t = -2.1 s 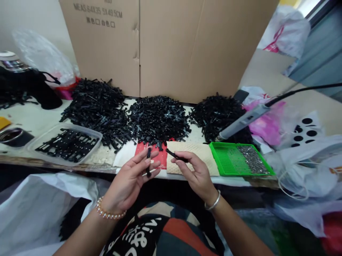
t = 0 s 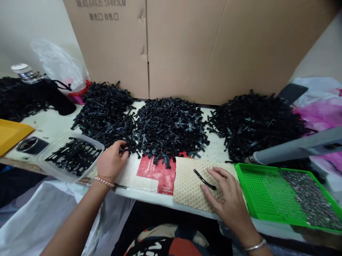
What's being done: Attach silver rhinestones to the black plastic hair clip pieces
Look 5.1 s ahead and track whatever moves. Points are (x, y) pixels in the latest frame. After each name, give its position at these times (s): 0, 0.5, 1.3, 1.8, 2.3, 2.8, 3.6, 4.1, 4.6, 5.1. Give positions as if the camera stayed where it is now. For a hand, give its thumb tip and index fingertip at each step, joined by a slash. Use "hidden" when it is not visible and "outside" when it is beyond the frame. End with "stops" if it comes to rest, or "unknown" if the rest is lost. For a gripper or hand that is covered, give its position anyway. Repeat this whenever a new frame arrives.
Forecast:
black plastic clip assembly: (123, 149) (122, 145) (170, 207) (168, 198) (168, 197) (173, 185) (174, 179) (174, 180) (175, 184) (164, 186)
left hand: (126, 150)/(125, 143) (120, 146)/(125, 141) (172, 198)/(163, 200) (173, 189)/(164, 187) (169, 179)/(166, 180) (159, 169)/(157, 169) (175, 183)/(172, 181) (176, 187)/(171, 179) (178, 191)/(173, 183) (164, 178)/(161, 175)

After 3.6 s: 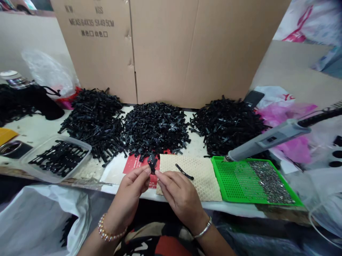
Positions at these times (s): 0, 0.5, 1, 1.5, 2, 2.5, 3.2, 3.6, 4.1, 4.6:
black plastic clip assembly: (153, 169) (154, 170) (154, 172) (145, 176) (165, 186) (164, 186) (169, 177) (167, 182) (167, 183) (166, 188)
curved black plastic strip: (184, 172) (184, 172) (184, 172) (184, 172) (192, 154) (195, 154) stops
black cross-shaped plastic piece: hidden hidden hidden hidden hidden (185, 143) (169, 166) (168, 174) (170, 171) (174, 163)
left hand: (153, 170)/(152, 172) (154, 175)/(153, 171) (154, 176)/(153, 173) (144, 167)/(143, 168) (167, 179)/(168, 183) (165, 181)/(168, 182) (171, 171)/(175, 174) (171, 181)/(172, 190) (170, 182)/(173, 190) (168, 180)/(171, 184)
right hand: (162, 184)/(154, 173) (162, 186)/(154, 175) (163, 188)/(155, 176) (182, 176)/(180, 167) (196, 156)/(191, 153) (189, 147)/(186, 143) (172, 168)/(175, 164) (179, 170)/(176, 165) (172, 171)/(170, 165) (177, 166)/(176, 159)

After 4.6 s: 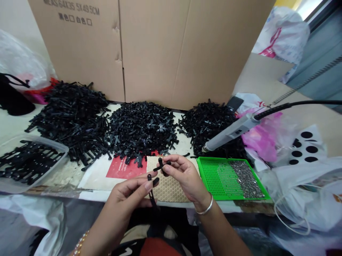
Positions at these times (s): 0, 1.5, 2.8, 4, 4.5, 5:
black plastic clip assembly: (152, 192) (148, 191) (151, 183) (180, 177) (187, 175) (192, 174)
black cross-shaped plastic piece: (161, 166) (154, 166) (153, 171) hidden hidden hidden
gray corded electric driver: (231, 132) (231, 132) (231, 132) (231, 132) (249, 135) (271, 139)
left hand: (154, 184)/(157, 187) (153, 180)/(157, 183) (152, 175)/(142, 163) (186, 171)/(180, 172) unknown
right hand: (164, 168)/(163, 160) (154, 172)/(155, 162) (157, 174)/(159, 169) unknown

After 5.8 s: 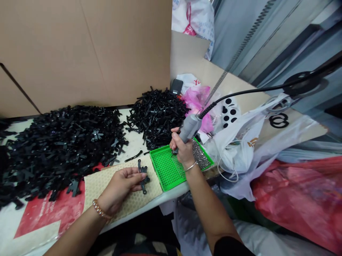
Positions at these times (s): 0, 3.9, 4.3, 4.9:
gray corded electric driver: (188, 131) hidden hidden (164, 136)

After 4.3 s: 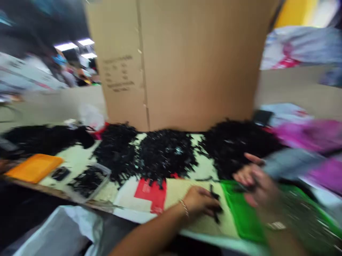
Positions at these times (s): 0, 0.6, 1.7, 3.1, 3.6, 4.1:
gray corded electric driver: hidden (260, 170) (254, 170) (245, 171) (241, 167) (237, 164)

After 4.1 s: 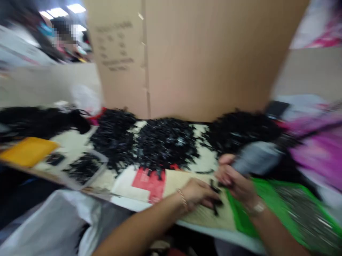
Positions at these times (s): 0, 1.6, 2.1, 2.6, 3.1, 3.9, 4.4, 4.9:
black plastic clip assembly: (215, 198) (215, 199) (219, 201) (220, 201) (219, 201) hidden hidden (221, 212)
gray corded electric driver: (251, 161) hidden (308, 173) (312, 182) (304, 181) outside outside outside

